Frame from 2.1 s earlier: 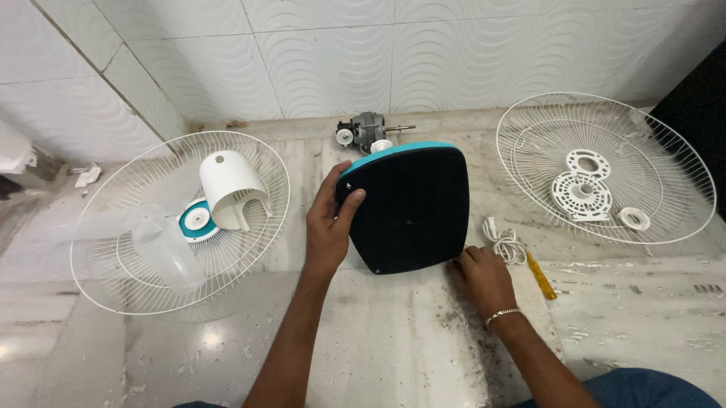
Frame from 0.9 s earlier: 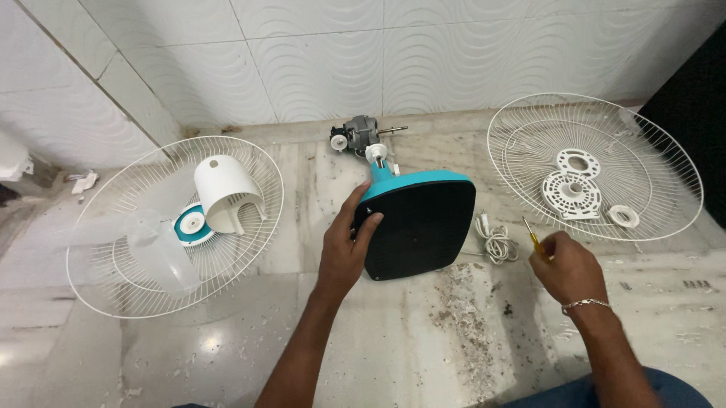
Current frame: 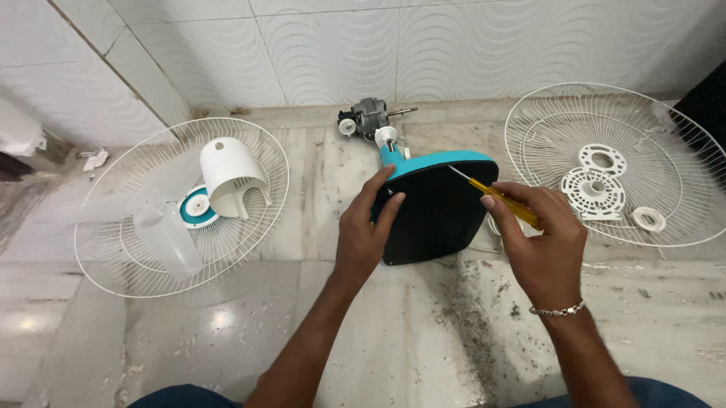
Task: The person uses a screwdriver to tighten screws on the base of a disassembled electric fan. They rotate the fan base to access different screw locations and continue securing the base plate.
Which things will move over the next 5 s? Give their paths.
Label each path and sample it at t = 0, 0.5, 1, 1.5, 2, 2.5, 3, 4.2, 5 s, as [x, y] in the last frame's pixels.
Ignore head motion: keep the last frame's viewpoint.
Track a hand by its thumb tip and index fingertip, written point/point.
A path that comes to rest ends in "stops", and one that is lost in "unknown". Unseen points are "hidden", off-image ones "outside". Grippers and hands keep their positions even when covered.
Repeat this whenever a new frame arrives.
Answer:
yellow screwdriver: [497, 197] [447, 223] [429, 234] [418, 228] [409, 226] [412, 224] [431, 229] [409, 224] [433, 222]
right hand: [488, 203]/[499, 187] [441, 231]/[449, 214] [421, 242]/[427, 223] [413, 234]/[418, 217] [408, 236]/[414, 224] [422, 223]/[422, 236] [426, 233]/[432, 224] [408, 235]/[418, 223] [432, 225]/[436, 217]

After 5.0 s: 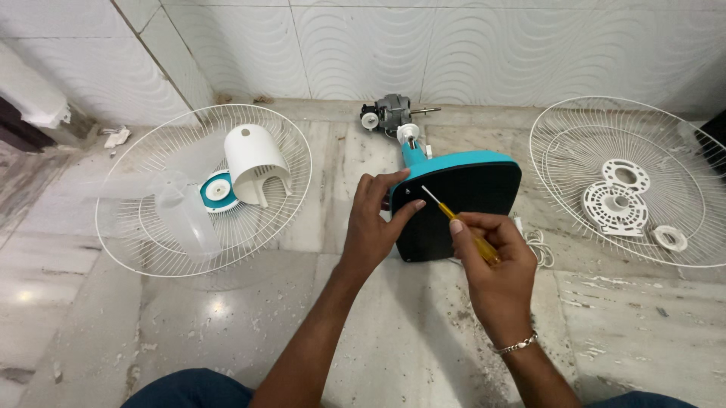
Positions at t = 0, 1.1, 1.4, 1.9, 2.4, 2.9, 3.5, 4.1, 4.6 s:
yellow screwdriver: [459, 224] [435, 223] [431, 224] [468, 217] [434, 222] [431, 219] [440, 231] [429, 226] [433, 226]
right hand: [457, 227]/[461, 219] [432, 234]/[439, 219] [439, 228]/[431, 226] [460, 225]/[468, 207] [437, 241]/[439, 222] [440, 237]/[432, 219] [434, 235]/[439, 227] [432, 244]/[433, 224] [430, 239]/[434, 221]

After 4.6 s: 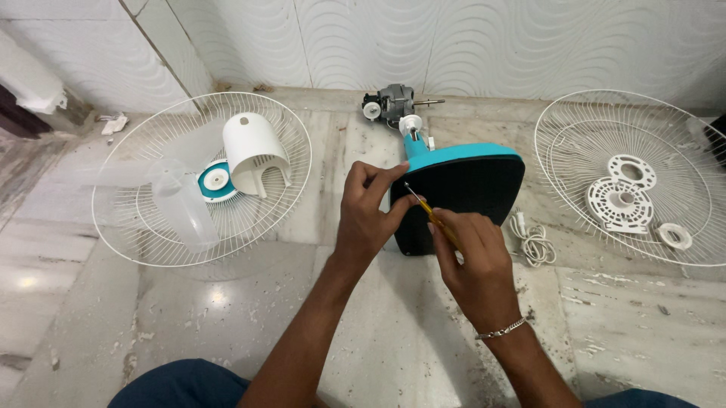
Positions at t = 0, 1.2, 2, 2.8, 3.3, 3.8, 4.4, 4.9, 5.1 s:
yellow screwdriver: [436, 219] [462, 215] [432, 215] [462, 208] [466, 215] [433, 215] stops
right hand: [433, 232]/[437, 213] [456, 218]/[467, 199] [432, 231]/[436, 212] [477, 211]/[465, 209] [458, 223]/[467, 201] [436, 235]/[437, 209] [436, 233]/[436, 210] [432, 231]/[430, 208] [431, 228]/[435, 206]

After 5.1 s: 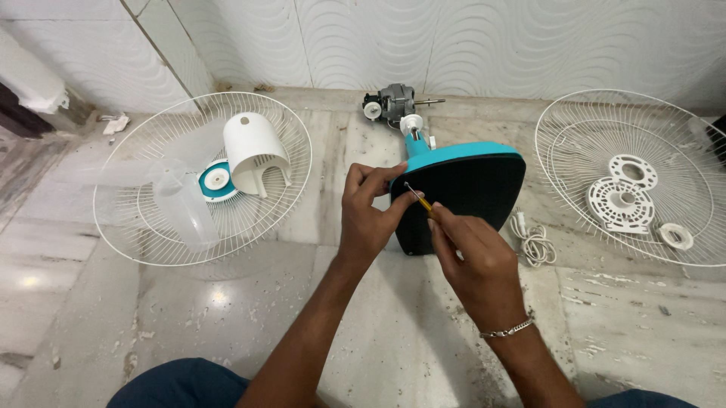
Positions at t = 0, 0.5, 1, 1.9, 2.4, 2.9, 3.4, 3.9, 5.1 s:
yellow screwdriver: [432, 213] [453, 219] [434, 221] [442, 222] [437, 220] [436, 224] [443, 215] [436, 219] [434, 222]
right hand: [432, 228]/[436, 206] [446, 221]/[450, 204] [434, 230]/[437, 210] [436, 227]/[444, 208] [431, 229]/[438, 211] [426, 226]/[438, 218] [453, 217]/[448, 223] [430, 228]/[438, 211] [428, 229]/[437, 214]

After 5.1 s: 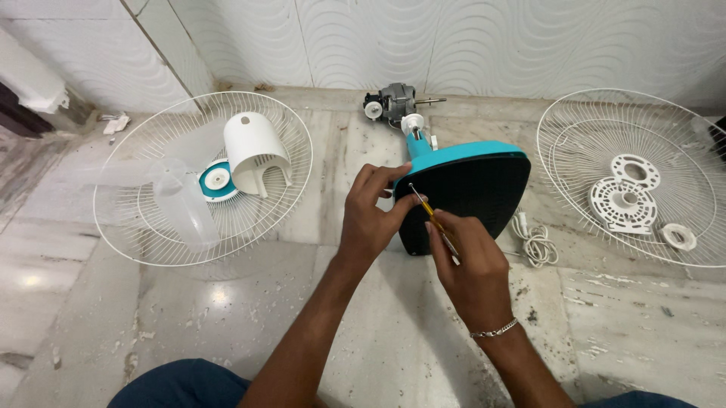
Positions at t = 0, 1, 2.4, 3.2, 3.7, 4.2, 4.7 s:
teal and black fan base with motor: [459, 195] [460, 194] [460, 194] [458, 194] [457, 195] [453, 196] [443, 196]
yellow screwdriver: [436, 222] [451, 218] [436, 221] [430, 217] [454, 217] [605, 224] [588, 272]
left hand: [420, 199]/[409, 166] [423, 199]/[408, 167] [419, 200]/[409, 169] [418, 196]/[406, 171] [419, 196]/[405, 169] [405, 188]/[399, 175] [404, 186]/[394, 172]
right hand: [429, 229]/[438, 214] [444, 220]/[455, 204] [433, 221]/[432, 224] [443, 217]/[435, 226] [471, 214]/[456, 222] [605, 225]/[597, 227] [585, 283]/[595, 278]

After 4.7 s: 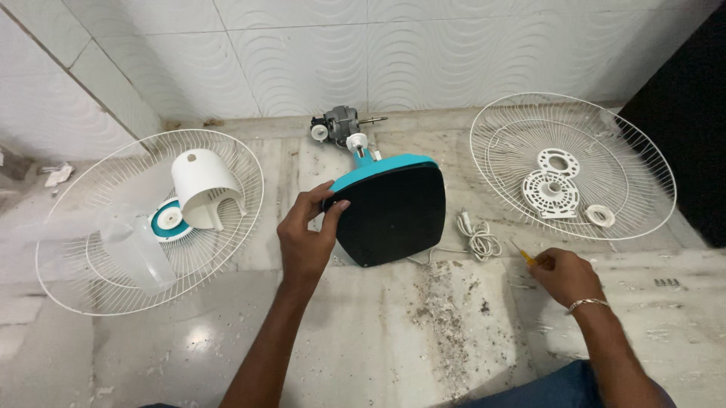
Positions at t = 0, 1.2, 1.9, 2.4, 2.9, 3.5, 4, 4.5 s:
small silver screw: hidden hidden hidden hidden hidden [445, 186] [437, 179] [431, 176]
left hand: [343, 203]/[332, 191] [419, 245]/[417, 228] [412, 244]/[406, 223] [399, 215]/[398, 195] [435, 191]/[416, 141] [430, 181]/[412, 157] [431, 187]/[409, 166] [429, 185]/[411, 166]
right hand: [531, 269]/[540, 264] [606, 288]/[609, 280] [595, 283]/[603, 283] [558, 238]/[565, 239] [485, 176]/[486, 172] [451, 188]/[450, 182] [439, 187]/[445, 174] [435, 184]/[436, 174]

